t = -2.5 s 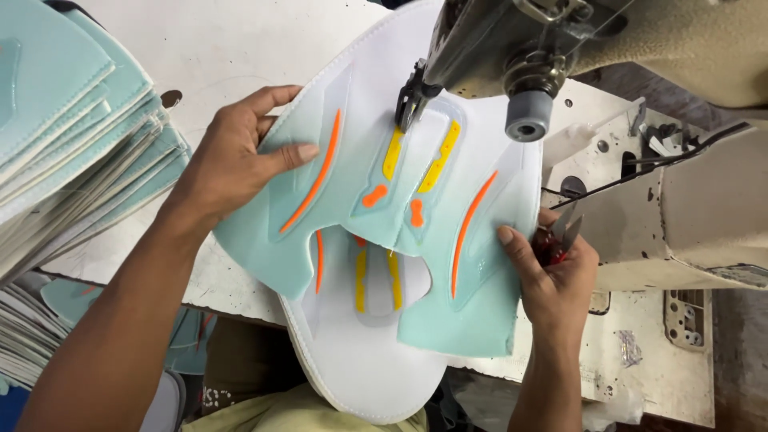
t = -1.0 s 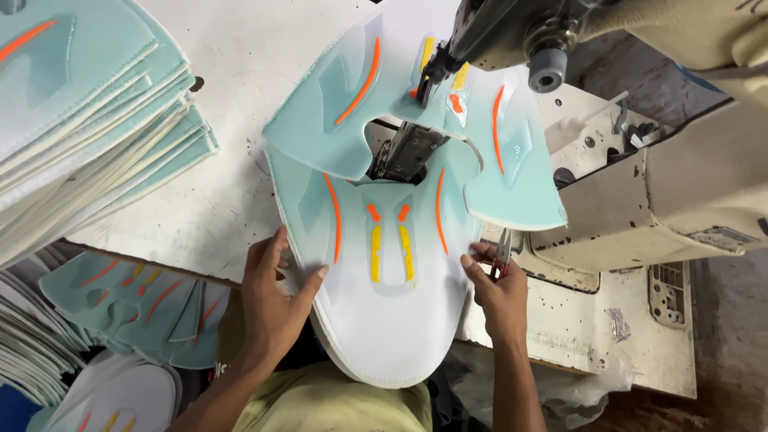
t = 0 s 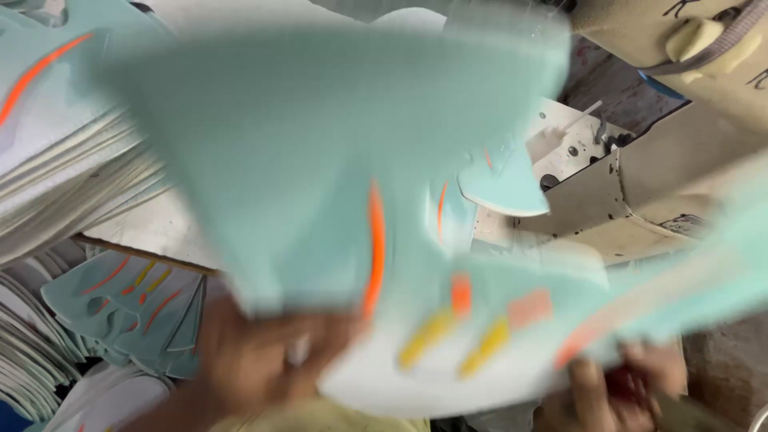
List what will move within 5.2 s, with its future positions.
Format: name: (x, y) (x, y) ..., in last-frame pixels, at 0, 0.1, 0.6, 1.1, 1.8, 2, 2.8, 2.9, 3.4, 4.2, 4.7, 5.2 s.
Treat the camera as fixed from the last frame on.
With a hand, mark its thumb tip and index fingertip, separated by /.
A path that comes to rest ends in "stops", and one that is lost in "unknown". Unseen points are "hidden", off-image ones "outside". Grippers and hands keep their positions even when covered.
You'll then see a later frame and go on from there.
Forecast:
mint and white shoe upper: (494, 168) (494, 168) (494, 168) (494, 168) (494, 168) (425, 34) outside outside hidden hidden hidden hidden
mint and white shoe upper: (454, 336) (432, 227) (389, 212) (406, 175) (412, 158) (415, 149) (415, 149) (415, 149) (419, 149) (432, 108) (438, 106) (457, 111)
red-handled thread snips: (626, 386) (570, 279) (518, 231) (532, 184) (538, 161) (563, 136) (545, 160) (542, 163) (531, 177) (539, 122) (532, 151) (480, 203)
left hand: (366, 298)/(357, 276) (361, 197)/(358, 173) (341, 158)/(340, 133) (360, 120)/(357, 95) (331, 81)/(310, 50) (317, 67)/(316, 64) outside outside (383, 178)/(379, 136) (402, 131)/(398, 91) (392, 105)/(404, 66) (367, 85)/(325, 27)
right hand: (571, 331)/(609, 314) (523, 254)/(558, 237) (466, 219)/(484, 200) (489, 175)/(501, 157) (517, 159)/(523, 139) (563, 143)/(547, 135) (501, 82)/(504, 74) (525, 73)/(535, 62) (492, 178)/(501, 149) (500, 126)/(505, 112) (489, 150)/(496, 137) (448, 186)/(455, 169)

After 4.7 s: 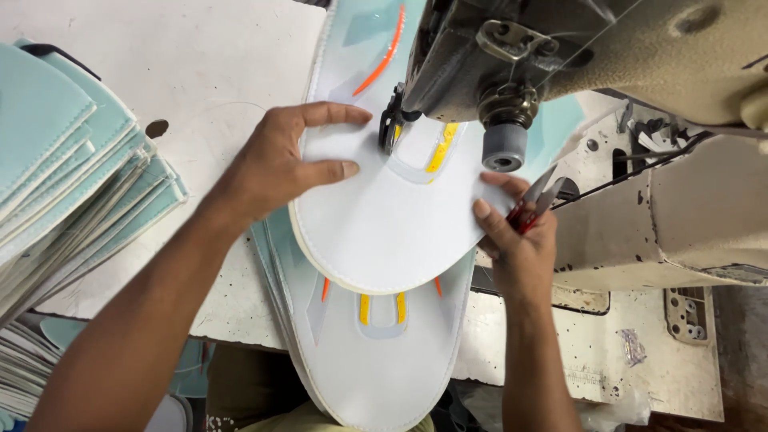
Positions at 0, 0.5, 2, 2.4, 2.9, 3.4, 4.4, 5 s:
mint and white shoe upper: (419, 143) (442, 147) (401, 179) (406, 158) (414, 132) (394, 109) stops
mint and white shoe upper: (382, 310) (382, 310) (382, 310) (382, 310) (382, 310) (379, 308) outside (370, 290)
red-handled thread snips: (532, 206) (470, 271) (545, 267) (545, 237) (554, 197) (478, 314) hidden (520, 314)
left hand: (352, 168)/(364, 116) (316, 153)/(258, 79) (308, 200)/(302, 145) (314, 170)/(303, 118) (314, 128)/(299, 83) (313, 325)/(278, 278) outside (310, 237)/(307, 202)
right hand: (478, 207)/(488, 185) (430, 252)/(440, 226) (496, 257)/(509, 226) (497, 227)/(508, 196) (515, 185)/(514, 165) (446, 307)/(471, 281) outside (458, 300)/(475, 266)

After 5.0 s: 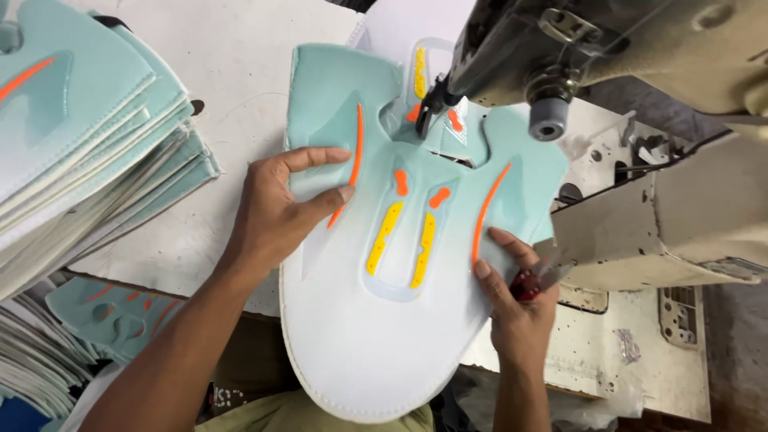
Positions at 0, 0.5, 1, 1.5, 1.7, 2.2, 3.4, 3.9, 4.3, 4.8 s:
mint and white shoe upper: (434, 74) (434, 74) (434, 74) (418, 63) outside outside hidden hidden hidden hidden
mint and white shoe upper: (403, 244) (418, 193) (430, 175) (432, 159) (432, 159) (432, 159) (439, 136) (445, 117) (454, 123) (457, 142)
red-handled thread snips: (535, 281) (546, 223) (556, 195) (560, 138) hidden hidden (556, 169) (557, 153) (513, 227) (535, 173)
left hand: (349, 193)/(347, 163) (364, 145)/(359, 117) (374, 129)/(367, 100) (328, 63)/(341, 69) outside/(357, 6) outside (392, 181)/(387, 134) (398, 145)/(395, 101) (386, 114)/(379, 58) (400, 198)/(380, 148)
right hand: (477, 267)/(493, 238) (491, 213)/(504, 186) (507, 184)/(516, 162) (537, 153)/(552, 127) (525, 103)/(530, 102) (510, 80)/(512, 64) (509, 173)/(513, 146) (511, 158)/(513, 143) (468, 215)/(474, 195) (404, 270)/(402, 243)

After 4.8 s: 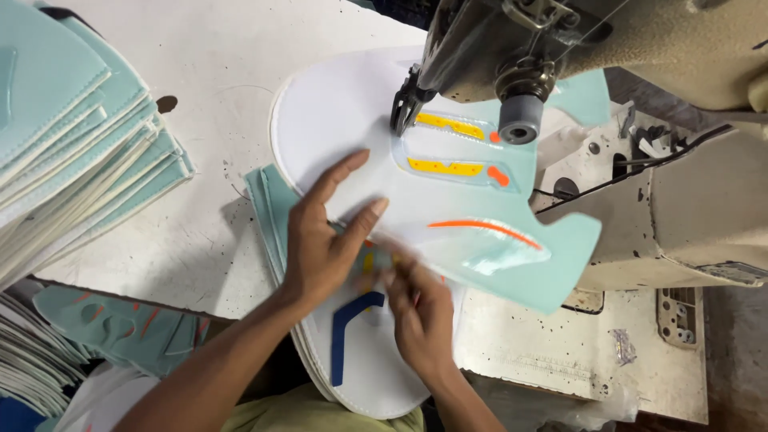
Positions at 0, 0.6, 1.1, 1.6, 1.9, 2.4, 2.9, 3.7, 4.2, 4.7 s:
mint and white shoe upper: (446, 148) (458, 150) (430, 169) (425, 147) (431, 122) (428, 83) stops
mint and white shoe upper: (378, 288) (378, 288) (378, 288) (378, 288) (378, 288) (378, 288) (380, 322) outside (359, 268) (381, 228)
red-handled thread snips: (535, 179) (565, 109) (571, 234) (550, 235) (561, 204) (572, 199) (489, 311) outside (509, 288) (533, 278)
angled navy blue strip: (341, 319) (341, 319) (341, 319) (341, 319) (341, 319) (341, 319) (341, 319) outside (316, 263) (318, 254)
left hand: (383, 211)/(362, 155) (373, 154)/(383, 105) (342, 196)/(310, 112) (331, 159)/(321, 98) (339, 131)/(331, 74) (250, 93)/(252, 75) (317, 307)/(281, 258) outside (321, 201)/(320, 168) (333, 179)/(330, 146)
right hand: (390, 284)/(389, 254) (548, 118)/(557, 88) (517, 228)/(533, 218) (500, 225)/(528, 190) (507, 197)/(535, 166) (532, 205)/(523, 199) (454, 304)/(485, 286) outside (462, 274)/(474, 249) (476, 263)/(486, 236)

